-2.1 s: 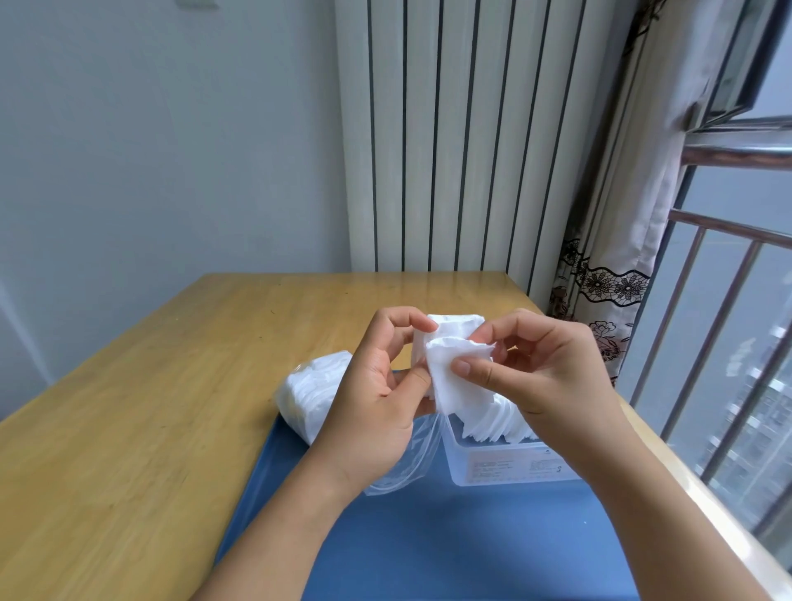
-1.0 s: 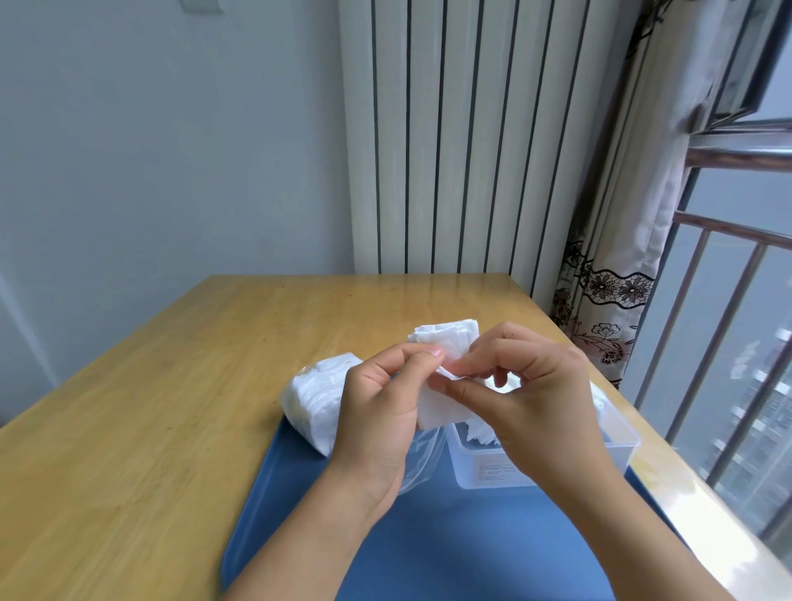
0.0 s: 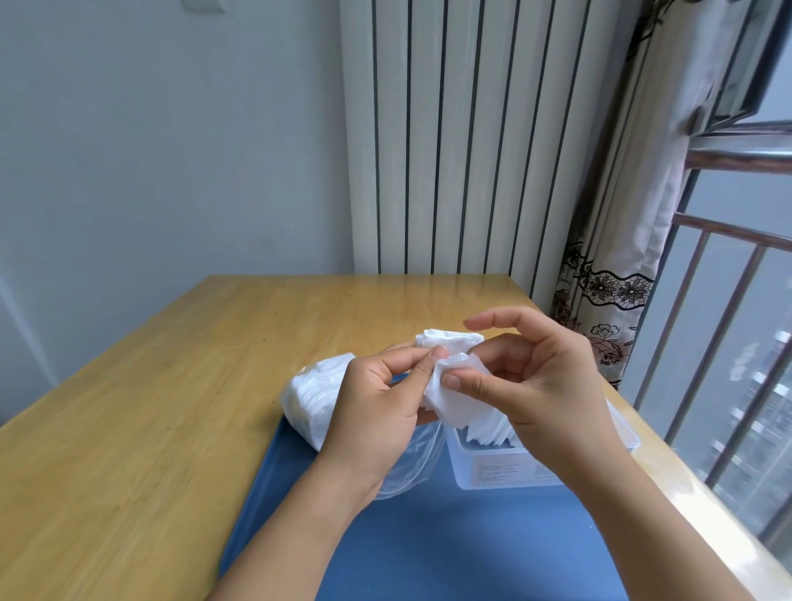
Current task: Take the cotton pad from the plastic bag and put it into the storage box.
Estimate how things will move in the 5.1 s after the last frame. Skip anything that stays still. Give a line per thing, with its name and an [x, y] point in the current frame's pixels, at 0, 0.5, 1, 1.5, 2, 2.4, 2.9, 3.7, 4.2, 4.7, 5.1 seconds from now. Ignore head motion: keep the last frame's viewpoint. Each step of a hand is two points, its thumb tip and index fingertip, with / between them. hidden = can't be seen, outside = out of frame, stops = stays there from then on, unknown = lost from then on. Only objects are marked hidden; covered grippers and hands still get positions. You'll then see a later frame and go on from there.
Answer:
clear plastic storage box: [507, 459] [507, 459] [507, 459] [507, 459] [507, 459] [507, 459] [507, 459] [536, 458] [534, 438] [538, 448] [534, 442]
stack of white cotton pads: [454, 374] [455, 374] [457, 373] [456, 359] [470, 367] [465, 368] [474, 370] [481, 419] hidden hidden hidden
left hand: [441, 350]/[468, 357] [431, 340]/[471, 357] [424, 333]/[472, 358] [459, 352]/[475, 347] [464, 360]/[454, 325] [472, 366]/[422, 297] [501, 429]/[458, 378] [518, 462]/[474, 456] [513, 454]/[477, 435] [519, 451]/[469, 398] [524, 452]/[474, 363]
right hand: [444, 377]/[466, 330] [445, 377]/[459, 337] [453, 375]/[469, 362] [458, 346]/[472, 357] [452, 336]/[483, 297] [451, 351]/[448, 340] [482, 362]/[479, 382] [444, 374]/[512, 411] [452, 388]/[478, 428] [499, 426]/[501, 448] [488, 415]/[480, 431]

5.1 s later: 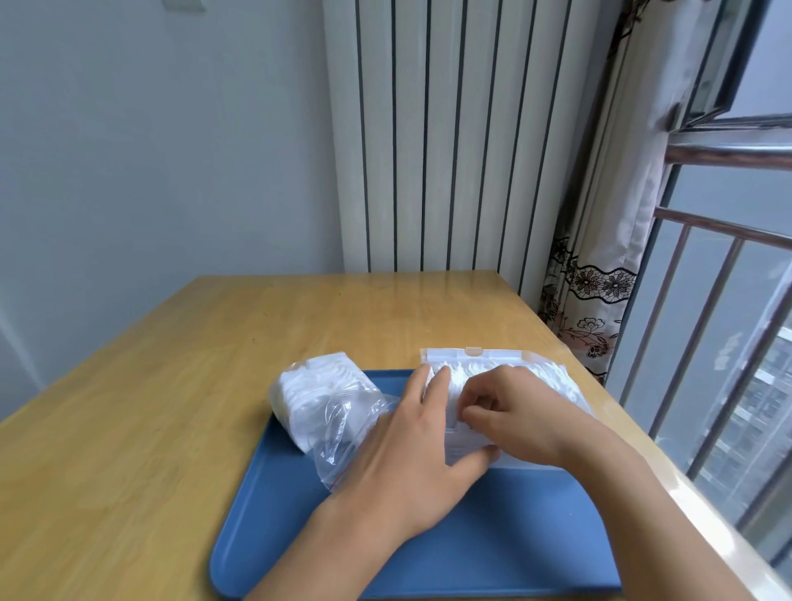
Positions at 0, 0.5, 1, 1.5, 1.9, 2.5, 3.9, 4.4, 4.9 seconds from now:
clear plastic zip bag: [332, 413] [339, 420] [338, 427] [337, 436] [339, 431] [341, 420] [331, 417] stops
stack of white cotton pads: hidden hidden hidden hidden hidden [368, 437] [428, 373] [537, 383] hidden
left hand: [505, 444]/[458, 359] [335, 348]/[308, 365] [323, 368]/[324, 389] [322, 373]/[322, 395] [320, 367]/[322, 387] [302, 364]/[309, 378] [431, 342]/[426, 331] [514, 403]/[482, 350] [510, 442]/[472, 452]
right hand: [472, 409]/[465, 425] [392, 448]/[383, 448] [368, 468]/[371, 437] [383, 489]/[374, 447] [380, 466]/[371, 436] [373, 438]/[354, 416] [421, 378]/[418, 313] [506, 366]/[535, 374] [521, 417]/[552, 378]

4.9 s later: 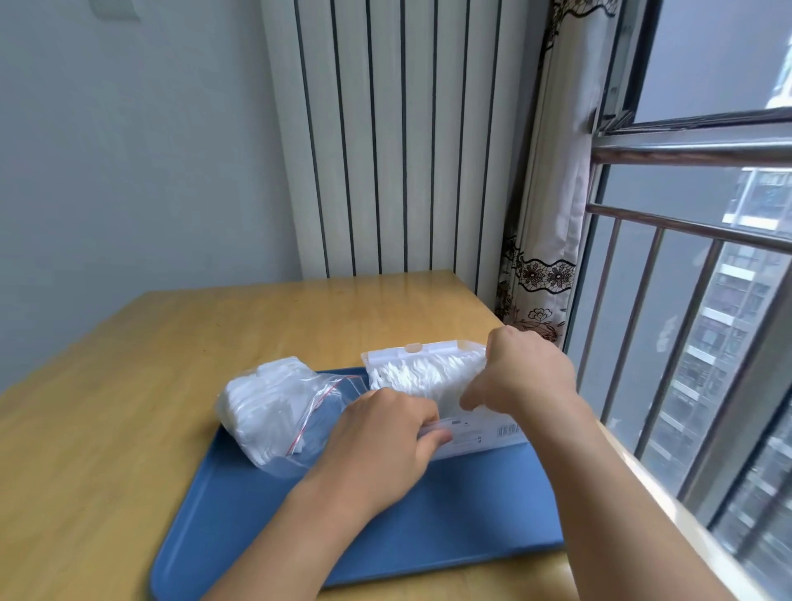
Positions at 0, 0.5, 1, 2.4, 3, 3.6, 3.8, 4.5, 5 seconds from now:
clear plastic zip bag: [285, 416] [285, 416] [285, 416] [278, 429] [280, 408] [241, 396] stops
clear plastic storage box: [450, 413] [437, 408] [438, 408] [433, 418] stops
stack of white cotton pads: hidden hidden hidden [286, 438] [290, 426] [375, 341] [366, 346] [387, 349] [401, 357]
left hand: [455, 422]/[420, 436] [443, 424]/[409, 441] [438, 424]/[401, 444] [267, 369]/[272, 388] [238, 359]/[247, 377] [347, 306]/[376, 282] [329, 312]/[351, 278] [412, 350]/[396, 350] [394, 333]/[404, 327]
right hand: [468, 400]/[495, 361] [446, 406]/[489, 341] [439, 323]/[452, 383] [297, 441]/[267, 438] [281, 451]/[295, 422] [362, 373]/[342, 316] [344, 363]/[330, 322] [409, 283]/[379, 324] [380, 347]/[373, 344]

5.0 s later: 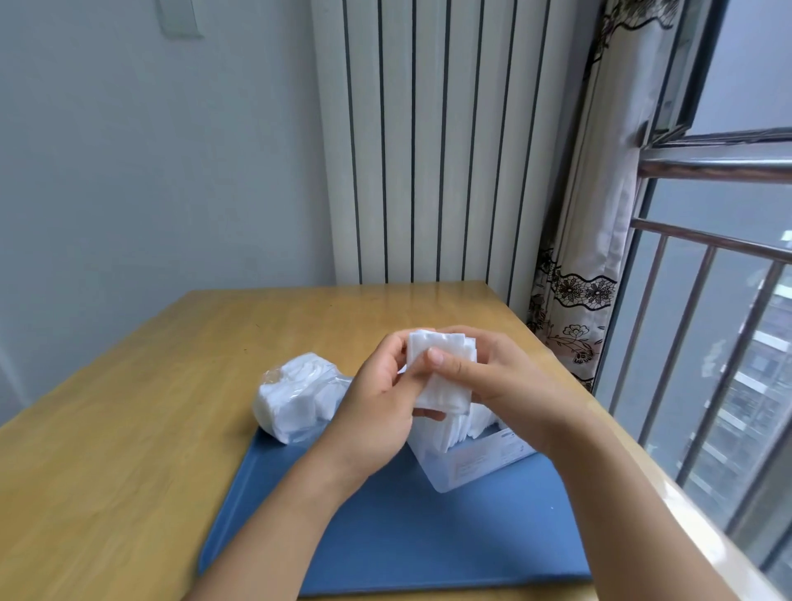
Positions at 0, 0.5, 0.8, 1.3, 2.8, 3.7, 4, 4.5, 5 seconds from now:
clear plastic zip bag: [303, 399] [303, 399] [303, 399] [303, 399] [303, 399] [333, 429] [347, 433] [341, 437] [336, 409]
clear plastic storage box: [483, 442] [483, 442] [483, 442] [483, 442] [470, 431] [515, 408] stops
stack of white cotton pads: [442, 369] [429, 369] [405, 372] [466, 371] hidden hidden hidden hidden hidden
stack of white cotton pads: hidden hidden hidden hidden hidden hidden hidden [335, 435] [381, 384]
left hand: [436, 345]/[445, 339] [435, 367]/[416, 316] [406, 343]/[386, 311] [441, 351]/[431, 325] [478, 404]/[458, 415] [326, 377]/[317, 398] [330, 375]/[322, 396] [307, 365]/[301, 385] [292, 360]/[285, 380]
right hand: [423, 359]/[414, 355] [433, 330]/[418, 354] [417, 335]/[393, 323] [451, 358]/[467, 377] [446, 375]/[453, 415] [359, 425]/[332, 405] unknown

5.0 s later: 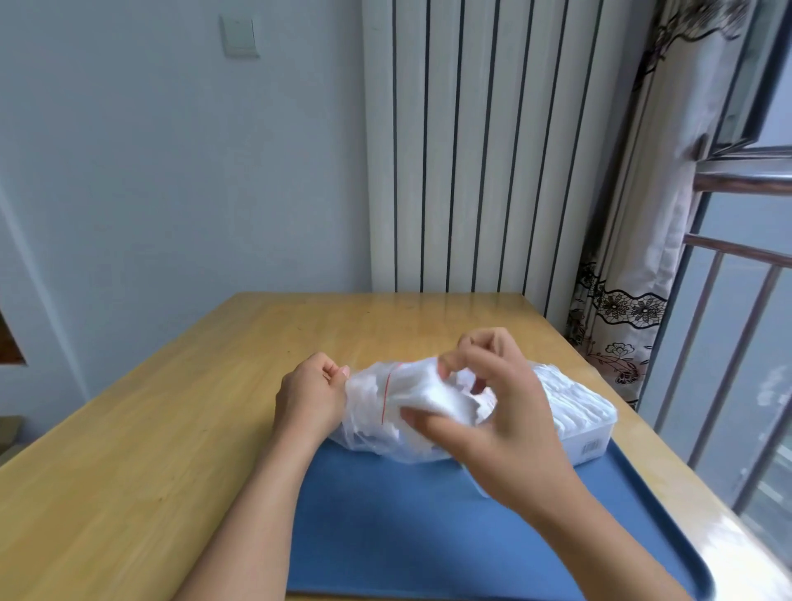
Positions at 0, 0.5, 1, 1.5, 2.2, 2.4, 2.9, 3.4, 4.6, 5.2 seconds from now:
clear plastic zip bag: [377, 415] [417, 490] [417, 490] [417, 490] [417, 490] [417, 490] [417, 490] [417, 490] [417, 490] [376, 447]
clear plastic storage box: [567, 427] [567, 427] [567, 427] [567, 427] [567, 427] [567, 427] [567, 427] [527, 439] [528, 425] [518, 433]
stack of white cotton pads: [436, 394] [464, 358] [466, 358] [467, 368] [448, 375] [461, 358] [546, 340] [514, 423] hidden hidden
left hand: [338, 364]/[331, 383] [449, 318]/[463, 314] [488, 347]/[460, 338] [498, 398]/[470, 361] [488, 393]/[459, 370] [493, 397]/[467, 331] [534, 432]/[513, 375] [514, 466]/[494, 462] [498, 450]/[483, 457] [367, 368]/[343, 400]
right hand: [411, 413]/[433, 384] [445, 358]/[435, 331] [540, 322]/[486, 308] [452, 364]/[463, 295] [418, 403]/[430, 320] [456, 363]/[447, 333] [539, 322]/[537, 332] [499, 431]/[527, 395] [468, 402]/[485, 450] [435, 477]/[388, 447]

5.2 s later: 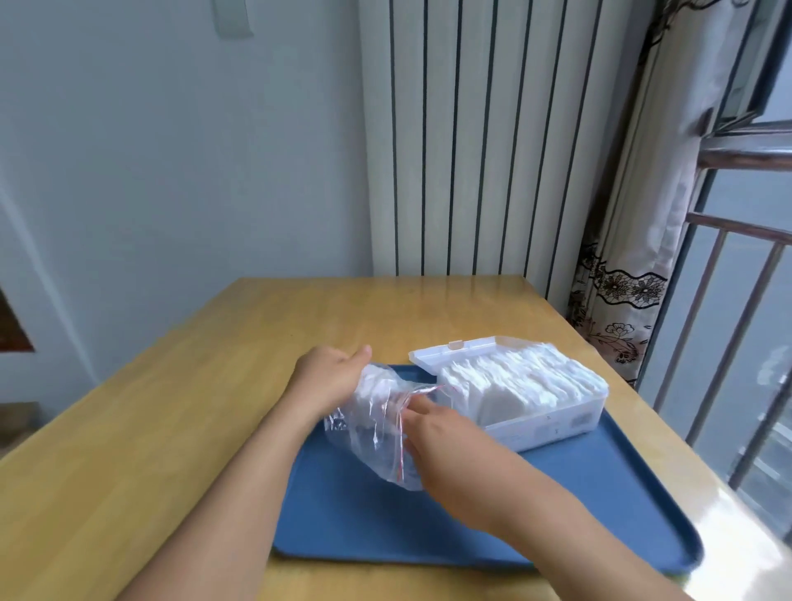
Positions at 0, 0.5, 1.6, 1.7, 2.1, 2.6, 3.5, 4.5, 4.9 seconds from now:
clear plastic zip bag: [377, 424] [370, 421] [378, 407] [382, 396] [349, 391] stops
stack of white cotton pads: hidden [374, 413] [420, 412] [442, 388] [449, 349] [424, 349] [428, 369] [463, 350] [452, 371]
left hand: [368, 348]/[345, 380] [354, 374]/[348, 392] [364, 367]/[358, 358] [352, 361]/[347, 353] [448, 372]/[407, 289] [460, 369]/[431, 315] [427, 334]/[453, 318] [471, 362]/[477, 347] [466, 371]/[467, 360]
right hand: [436, 451]/[389, 424] [402, 439]/[395, 435] [423, 429]/[416, 410] [442, 409]/[419, 357] [438, 387]/[456, 281] [413, 363]/[451, 281] [411, 401]/[445, 286] [480, 315]/[469, 289] [448, 342]/[447, 287]

